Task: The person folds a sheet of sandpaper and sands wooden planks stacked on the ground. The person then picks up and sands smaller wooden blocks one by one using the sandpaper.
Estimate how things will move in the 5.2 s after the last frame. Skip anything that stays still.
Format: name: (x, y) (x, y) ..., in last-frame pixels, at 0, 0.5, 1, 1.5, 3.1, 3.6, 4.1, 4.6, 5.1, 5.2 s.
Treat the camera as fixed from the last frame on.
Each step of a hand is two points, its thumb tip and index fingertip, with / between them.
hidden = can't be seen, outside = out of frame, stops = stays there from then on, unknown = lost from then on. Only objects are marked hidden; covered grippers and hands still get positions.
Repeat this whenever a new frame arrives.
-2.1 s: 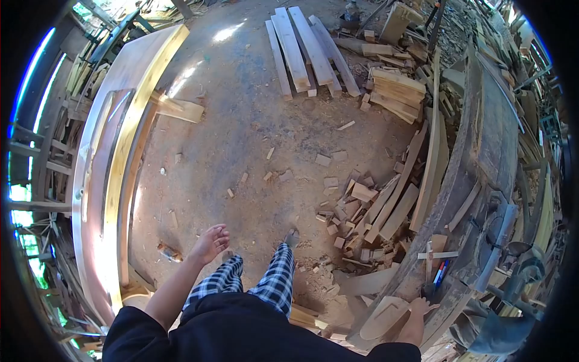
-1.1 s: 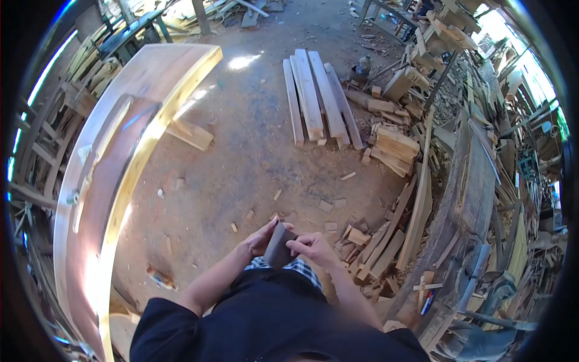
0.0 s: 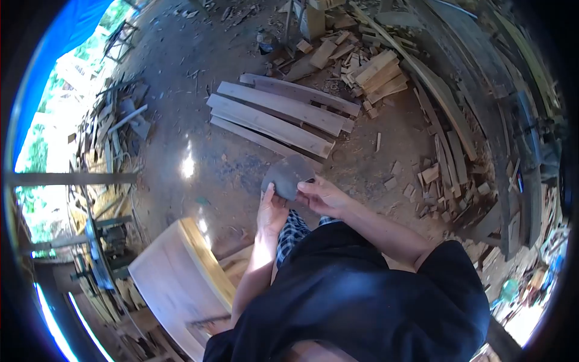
dark sandpaper sheet: (288, 176) (215, 129) (181, 100) (178, 92) (323, 143) (333, 131) (271, 94) (225, 86) (242, 82) (231, 80)
left hand: (270, 185)/(277, 180) (202, 123)/(216, 114) (175, 88)/(191, 89) (175, 83)/(188, 82) (231, 117)/(238, 101) (231, 113)/(236, 99) (223, 85)/(223, 86) stops
right hand: (302, 182)/(292, 174) (218, 136)/(224, 131) (174, 107)/(181, 96) (173, 96)/(176, 96) (314, 141)/(318, 142) (326, 132)/(331, 131) (267, 100)/(270, 101) (228, 90)/(228, 86) (241, 87)/(244, 90) (230, 85)/(233, 87)

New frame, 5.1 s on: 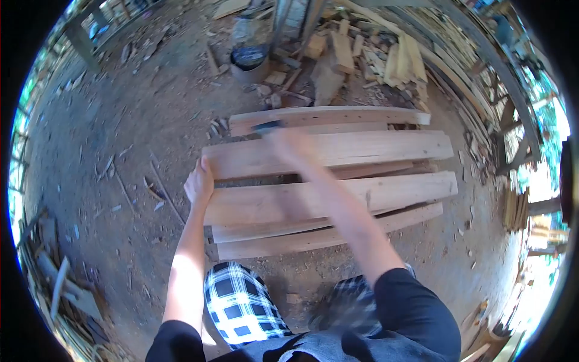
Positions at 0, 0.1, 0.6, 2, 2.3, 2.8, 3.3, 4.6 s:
dark sandpaper sheet: (268, 128) (232, 133) (368, 134) (449, 138) (403, 135) (392, 140) (410, 149) (331, 146)
wide pale wooden plank: (333, 150) (333, 150) (333, 150) (333, 150) (333, 150) (333, 150) (336, 148) (318, 121)
left hand: (206, 158)/(201, 159) (204, 158)/(199, 160) (190, 161)/(190, 153) (363, 145)/(361, 129) (364, 144)/(362, 129) (364, 140)/(361, 120) (361, 161)/(363, 131) unknown
right hand: (274, 139)/(278, 145) (237, 146)/(242, 150) (367, 148)/(362, 155) (441, 144)/(440, 140) (415, 149)/(413, 138) (404, 155)/(401, 146) (408, 168)/(410, 156) (338, 158)/(333, 154)

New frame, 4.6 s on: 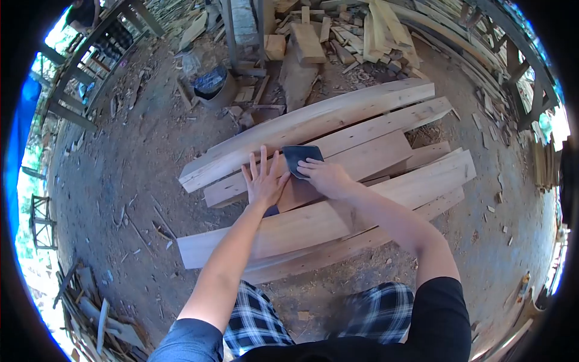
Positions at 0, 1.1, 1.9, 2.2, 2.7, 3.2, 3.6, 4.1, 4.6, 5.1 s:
dark sandpaper sheet: (302, 159) (413, 107) (369, 127) (265, 169) (392, 137) (413, 183) (393, 116) (390, 160) (357, 108) (280, 170)
wide pale wooden plank: (330, 219) (330, 219) (330, 219) (330, 219) (330, 219) (335, 201) (335, 193) (317, 183) (318, 154) (321, 150)
right hand: (312, 171)/(309, 166) (422, 118)/(418, 110) (372, 137)/(375, 134) (275, 181)/(278, 182) (383, 151)/(389, 150) (400, 192)/(408, 173) (380, 129)/(382, 129) (378, 174)/(387, 159) (347, 123)/(352, 110) (301, 185)/(292, 171)

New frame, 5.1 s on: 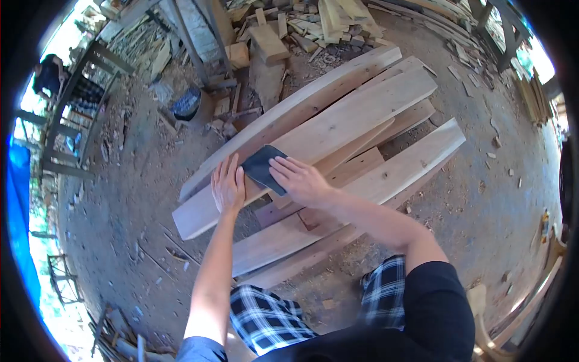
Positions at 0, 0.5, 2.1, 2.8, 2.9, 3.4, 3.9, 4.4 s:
dark sandpaper sheet: (264, 167) (297, 148) (300, 139) (297, 124) (293, 118) (197, 197) (306, 117) (242, 161)
wide pale wooden plank: (309, 142) (309, 142) (309, 142) (307, 138) (304, 138) (298, 137) stops
left hand: (241, 169)/(235, 154) (243, 170)/(236, 157) (239, 169)/(231, 157) (184, 216)/(183, 214) (182, 217)/(183, 216) (165, 223)/(170, 214) (182, 229)/(186, 221) (181, 229)/(182, 222)
right hand: (288, 176)/(276, 164) (319, 164)/(308, 152) (327, 155)/(313, 139) (296, 149)/(294, 129) (295, 142)/(293, 123) (214, 208)/(203, 195) (295, 135)/(302, 128) (259, 167)/(258, 161)

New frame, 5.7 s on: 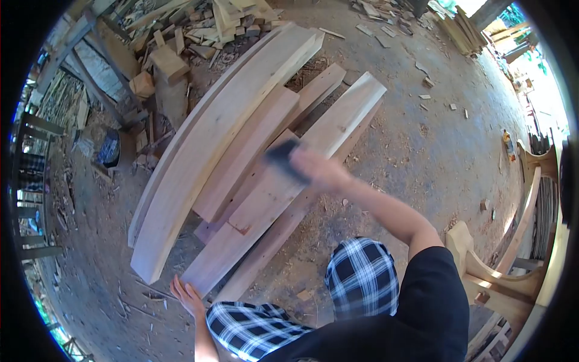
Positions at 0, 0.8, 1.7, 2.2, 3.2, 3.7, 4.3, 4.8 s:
dark sandpaper sheet: (286, 159) (369, 66) (223, 258) (240, 219) (328, 131) (318, 120) (298, 204) (362, 199)
notched wooden plank: (282, 184) (280, 183) (263, 210) (265, 209) (274, 179) (259, 180) (272, 171) (272, 171)
wooden plank with small holes: (294, 215) (294, 215) (294, 215) (294, 215) (294, 215) (294, 215) (294, 215) (303, 191)
left hand: (186, 284)/(174, 276) (185, 284)/(174, 276) (174, 288)/(168, 277) (195, 294)/(173, 283) (208, 287)/(190, 262) (215, 281)/(202, 264) (250, 283)/(251, 261) (250, 285)/(236, 258)
right hand: (312, 170)/(300, 157) (364, 83)/(366, 76) (242, 253)/(222, 252) (261, 216)/(241, 213) (312, 153)/(322, 133) (325, 148)/(322, 125) (322, 220)/(304, 202) (362, 199)/(356, 199)

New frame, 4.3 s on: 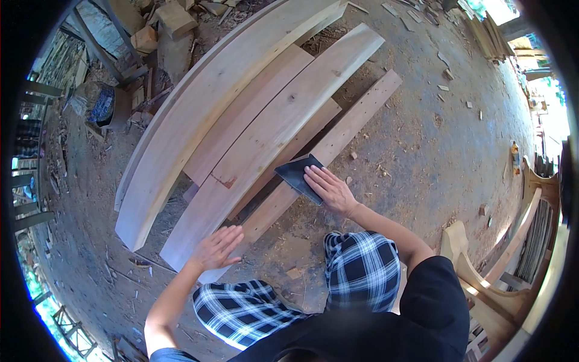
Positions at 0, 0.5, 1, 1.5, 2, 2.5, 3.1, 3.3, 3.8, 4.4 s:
dark sandpaper sheet: (299, 176) (368, 180) (331, 160) (328, 119) (270, 59) (282, 43) (305, 21) (343, 5) (391, 12) (273, 105)
wooden plank with small holes: (306, 174) (304, 162) (283, 174) (256, 135) (245, 124) (256, 116) stops
left hand: (238, 257)/(242, 233) (238, 259)/(227, 228) (220, 283)/(200, 236) (169, 241)/(161, 206) (187, 244)/(173, 220) (189, 117)/(178, 93) (234, 95)/(223, 75) unknown
right hand: (323, 197)/(307, 175) (368, 180)/(362, 178) (337, 150)/(322, 148) (335, 105)/(316, 105) (280, 79)/(280, 62) (294, 62)/(293, 47) (325, 37)/(315, 24) (347, 22)/(343, 13) (375, 18)/(377, 17) (289, 126)/(280, 106)

